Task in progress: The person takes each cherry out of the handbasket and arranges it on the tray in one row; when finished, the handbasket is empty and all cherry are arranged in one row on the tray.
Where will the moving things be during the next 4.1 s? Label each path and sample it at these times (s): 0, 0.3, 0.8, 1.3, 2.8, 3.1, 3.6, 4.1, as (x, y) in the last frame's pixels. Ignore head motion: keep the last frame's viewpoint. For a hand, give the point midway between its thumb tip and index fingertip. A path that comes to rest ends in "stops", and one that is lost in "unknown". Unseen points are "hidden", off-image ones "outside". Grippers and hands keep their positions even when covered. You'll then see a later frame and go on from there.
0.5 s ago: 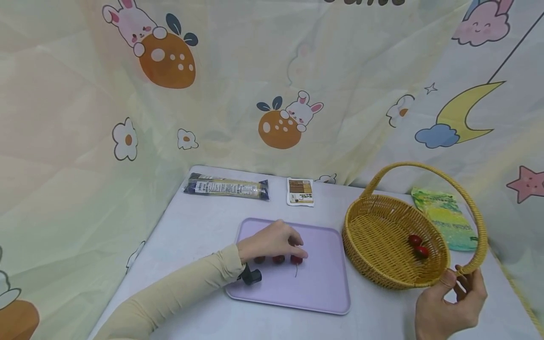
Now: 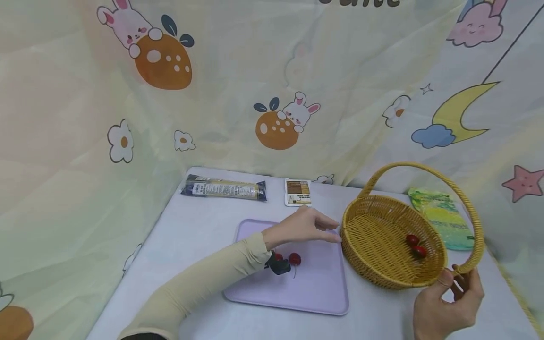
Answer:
red cherry: (412, 241) (412, 241) (412, 241) (412, 241) hidden (418, 245) (409, 230) (379, 229)
left hand: (343, 236) (369, 229) (406, 221) (425, 220) (421, 251) (424, 247) (415, 232) (383, 231)

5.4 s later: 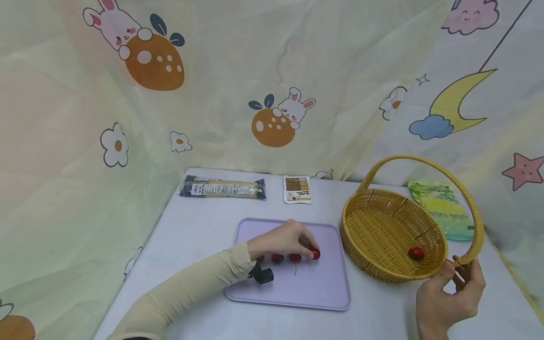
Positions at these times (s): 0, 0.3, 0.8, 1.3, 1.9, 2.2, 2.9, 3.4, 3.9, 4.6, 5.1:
left hand: (319, 257) (317, 261) (318, 261) (319, 257) (358, 234) (385, 228) (428, 227) (434, 240) (427, 251) (424, 263) (425, 267)

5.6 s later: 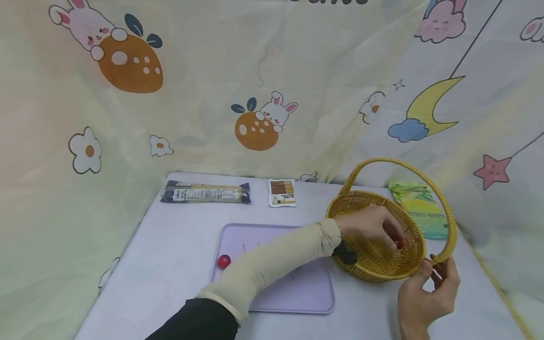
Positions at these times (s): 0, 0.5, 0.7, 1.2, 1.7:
red cherry: (398, 244) (366, 238) (349, 243) (325, 253) (316, 260)
left hand: (403, 247) (372, 243) (355, 249) (331, 259) (323, 268)

